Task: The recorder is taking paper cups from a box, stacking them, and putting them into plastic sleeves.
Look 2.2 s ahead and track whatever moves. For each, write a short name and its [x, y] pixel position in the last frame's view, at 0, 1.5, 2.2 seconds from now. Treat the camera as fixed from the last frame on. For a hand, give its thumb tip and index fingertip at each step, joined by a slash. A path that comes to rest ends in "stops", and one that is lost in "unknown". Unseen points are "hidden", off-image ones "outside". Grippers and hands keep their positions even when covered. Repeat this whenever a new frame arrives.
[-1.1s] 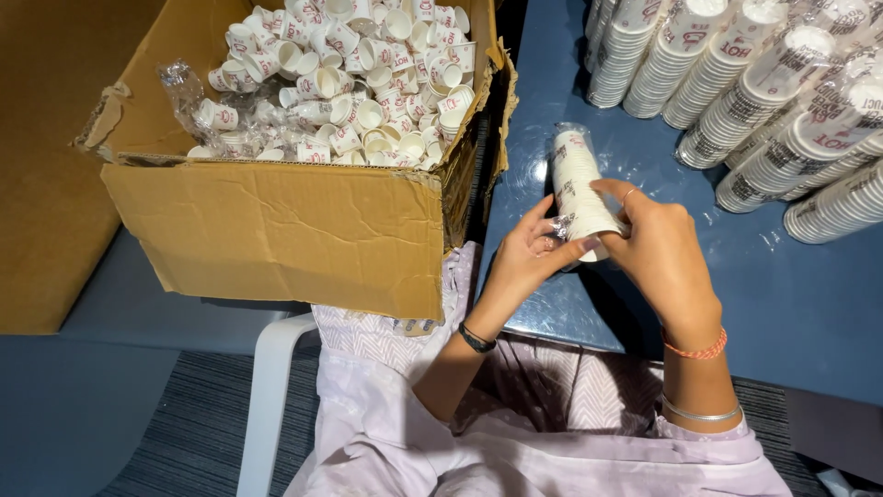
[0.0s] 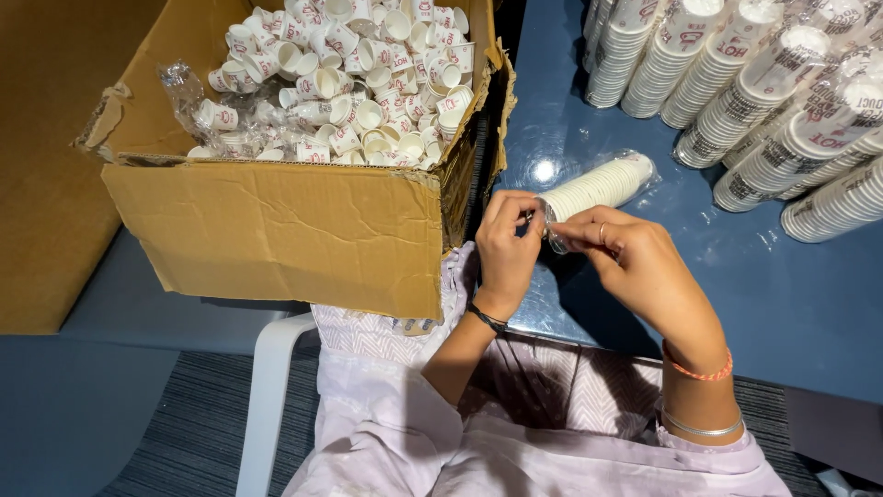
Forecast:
stack of white paper cups in a clear plastic sleeve: [595, 192] [604, 156] [678, 132]
left hand: [544, 212]/[539, 204] [576, 248]/[579, 227] [643, 190]/[637, 142]
right hand: [581, 249]/[556, 224] [588, 246]/[596, 200] [633, 220]/[664, 202]

